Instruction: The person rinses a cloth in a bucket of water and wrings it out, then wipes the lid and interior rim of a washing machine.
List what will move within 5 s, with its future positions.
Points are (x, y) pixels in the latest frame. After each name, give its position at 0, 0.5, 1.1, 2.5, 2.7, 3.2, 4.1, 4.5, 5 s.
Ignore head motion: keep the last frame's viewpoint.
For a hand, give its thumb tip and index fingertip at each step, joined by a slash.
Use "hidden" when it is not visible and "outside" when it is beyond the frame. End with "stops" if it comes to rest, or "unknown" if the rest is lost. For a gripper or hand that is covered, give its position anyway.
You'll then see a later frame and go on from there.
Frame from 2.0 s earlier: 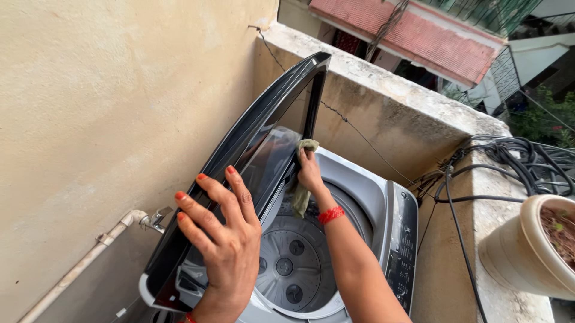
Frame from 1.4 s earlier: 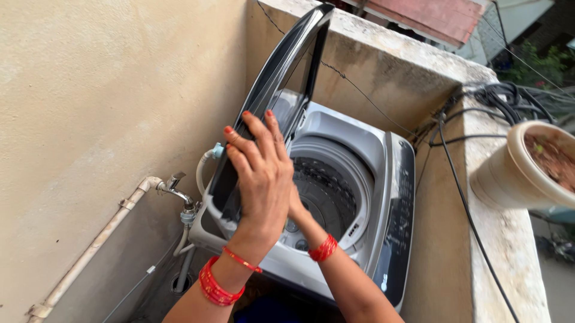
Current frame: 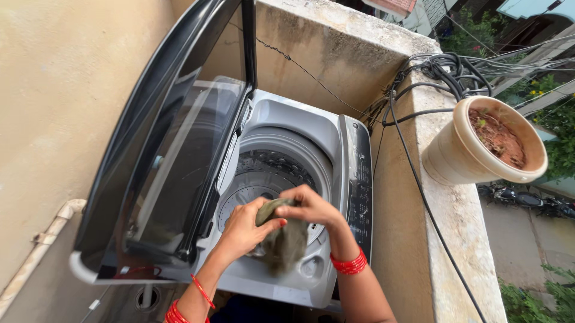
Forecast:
olive green cloth: (281, 233) (287, 138) (273, 102) (309, 114) (309, 118) (331, 120) (335, 120) (328, 112) (314, 111)
left hand: (287, 224)/(269, 205) (306, 151)/(302, 142) (292, 104)/(279, 89) (339, 120)/(340, 110) (339, 126)/(340, 120) (360, 129)/(362, 121) (364, 136)/(366, 133) (367, 116)/(360, 118) (346, 111)/(337, 116)
right hand: (280, 214)/(275, 215) (337, 135)/(343, 128) (335, 138)/(339, 129) (379, 123)/(371, 123) (379, 125)/(371, 125) (388, 128)/(379, 126) (385, 129)/(377, 126) (379, 117)/(372, 117) (368, 119)/(361, 122)

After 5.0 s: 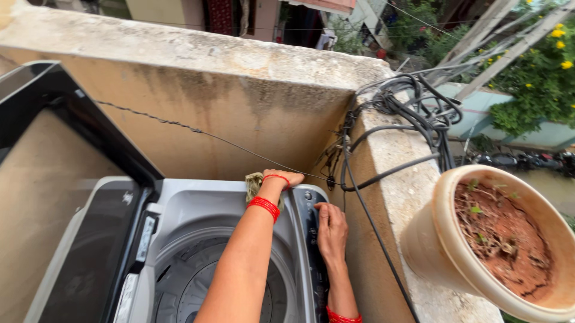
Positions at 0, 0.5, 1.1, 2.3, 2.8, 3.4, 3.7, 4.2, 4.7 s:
olive green cloth: (258, 187) (196, 198) (174, 208) (125, 288) (141, 223) (160, 229) (157, 277) (205, 258) (194, 258)
left hand: (298, 178)/(290, 182) (230, 183)/(219, 184) (186, 220)/(176, 200) outside outside outside outside outside outside
right hand: (324, 206)/(317, 206) (321, 209)/(314, 211) (322, 215)/(316, 214) (132, 307)/(120, 290) (143, 227)/(135, 209) (159, 249)/(150, 237) (161, 302)/(155, 288) (195, 276)/(192, 253) (173, 293)/(163, 266)

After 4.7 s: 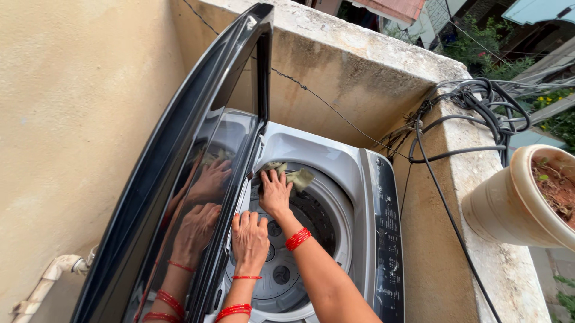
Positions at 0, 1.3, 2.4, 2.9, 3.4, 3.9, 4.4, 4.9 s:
olive green cloth: (286, 175) (321, 164) (322, 174) (302, 169) (302, 165) (336, 196) (322, 174) (274, 167)
left hand: (262, 227)/(262, 224) (274, 210)/(259, 177) (265, 210)/(263, 181) (265, 210)/(263, 180) (260, 205)/(258, 175) (262, 205)/(256, 173) (256, 202)/(261, 174) (264, 209)/(265, 178)
right hand: (264, 194)/(264, 173) (318, 179)/(307, 177) (324, 189)/(325, 173) (287, 186)/(291, 159) (298, 182)/(298, 162) (328, 212)/(344, 197) (315, 190)/(322, 165) (279, 178)/(268, 160)

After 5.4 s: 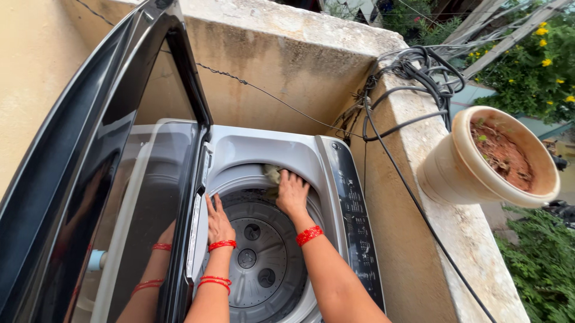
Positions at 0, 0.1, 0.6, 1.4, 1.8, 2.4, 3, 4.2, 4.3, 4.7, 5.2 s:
olive green cloth: (275, 179) (282, 180) (280, 179) (308, 201) (310, 212) (275, 262) (234, 226) (243, 178) (230, 184) (236, 188) (230, 185)
left hand: (221, 224)/(214, 190) (226, 224)/(213, 191) (246, 201)/(249, 175) (245, 199)/(245, 173) (250, 213)/(245, 180) (266, 241)/(262, 245) (243, 221)/(234, 208) (257, 178)/(255, 175) (239, 180)/(237, 176) (267, 177)/(264, 178) (234, 178)/(233, 170)
right hand: (284, 195)/(285, 172) (289, 202)/(294, 177) (283, 202)/(288, 178) (304, 217)/(313, 203) (302, 225)/(308, 219) (283, 275)/(282, 260) (289, 235)/(297, 215) (291, 240)/(302, 214) (289, 234)/(303, 205) stops

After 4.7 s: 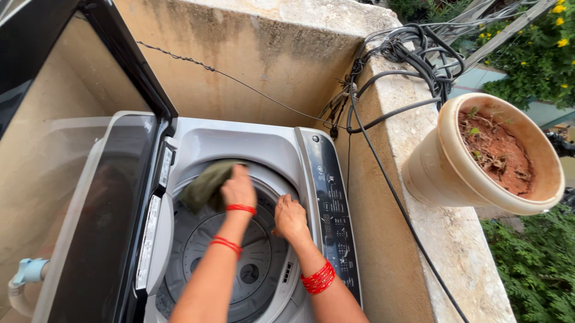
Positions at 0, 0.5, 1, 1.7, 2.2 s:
olive green cloth: (210, 184) (206, 181) (229, 180) (233, 177) (222, 177)
left hand: (244, 172)/(242, 173) (211, 173)/(210, 164) (268, 184)/(269, 179) (266, 180)/(267, 174) (243, 175)/(247, 167)
right hand: (274, 234)/(285, 199) (273, 233)/(282, 199) (275, 237)/(284, 203) (273, 242)/(265, 211) (281, 245)/(277, 231)

